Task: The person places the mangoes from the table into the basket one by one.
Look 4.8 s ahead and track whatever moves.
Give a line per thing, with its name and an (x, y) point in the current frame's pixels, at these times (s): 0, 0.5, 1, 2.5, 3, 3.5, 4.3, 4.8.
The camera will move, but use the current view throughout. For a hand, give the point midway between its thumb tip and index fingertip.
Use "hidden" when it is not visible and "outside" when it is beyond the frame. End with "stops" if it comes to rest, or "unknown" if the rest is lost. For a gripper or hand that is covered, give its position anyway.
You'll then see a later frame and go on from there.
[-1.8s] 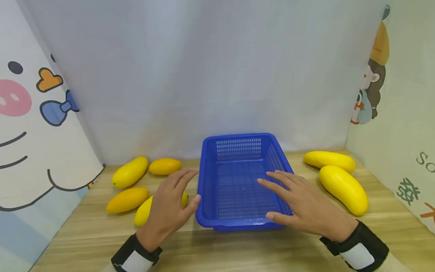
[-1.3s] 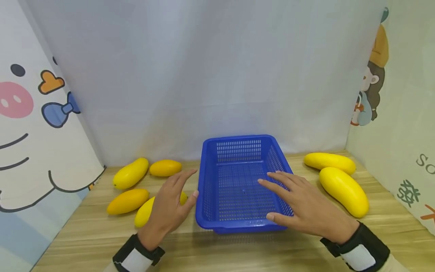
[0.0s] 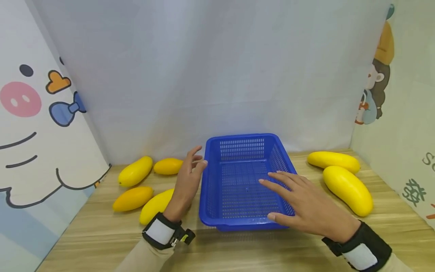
left hand: (202, 152) (201, 150) (201, 149) (210, 164) stops

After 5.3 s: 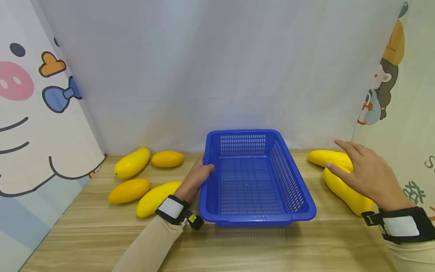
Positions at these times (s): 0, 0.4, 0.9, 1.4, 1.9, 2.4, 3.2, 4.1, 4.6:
right hand: (322, 152) (323, 154) (326, 155) (326, 157) (324, 162) (324, 165) (324, 168) (323, 173) (320, 175)

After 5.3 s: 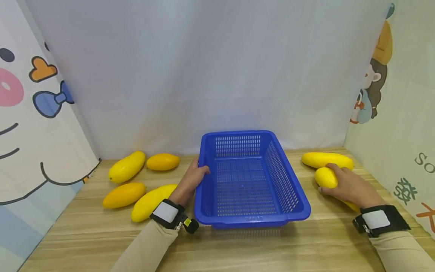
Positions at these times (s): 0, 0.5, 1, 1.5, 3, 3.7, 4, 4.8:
large yellow mango: (339, 189) (338, 189) (336, 186) (336, 181) (327, 173) (315, 168) (310, 164) (300, 158)
right hand: (313, 175) (312, 175) (311, 170) (310, 166) (302, 157) (290, 152) (286, 150) (276, 145)

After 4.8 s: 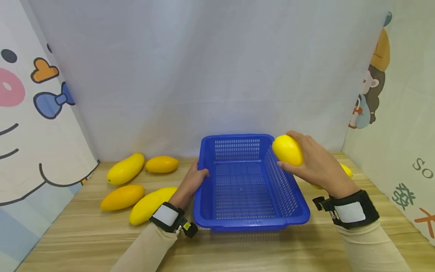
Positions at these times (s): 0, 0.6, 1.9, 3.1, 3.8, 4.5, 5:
large yellow mango: (299, 162) (293, 158) (281, 151) (269, 149) (261, 151) (256, 158) (254, 164)
right hand: (276, 148) (271, 145) (261, 138) (250, 137) (241, 141) (237, 148) (235, 153)

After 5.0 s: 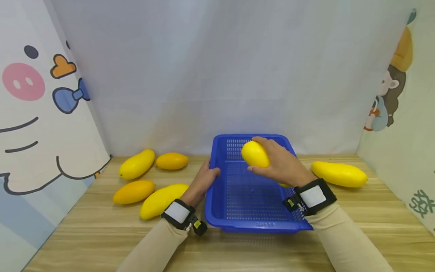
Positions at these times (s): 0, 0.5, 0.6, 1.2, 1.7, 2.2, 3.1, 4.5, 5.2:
large yellow mango: (265, 164) (257, 169) (256, 168) (249, 169) (247, 166) (246, 162) (242, 158) stops
right hand: (246, 152) (239, 158) (238, 158) (232, 160) (230, 158) (229, 155) (227, 152) stops

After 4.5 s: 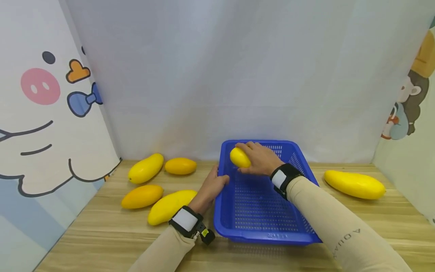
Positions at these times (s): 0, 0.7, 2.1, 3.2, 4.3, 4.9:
right hand: (233, 156) (233, 157) (235, 162) (234, 165) (232, 157) (234, 143)

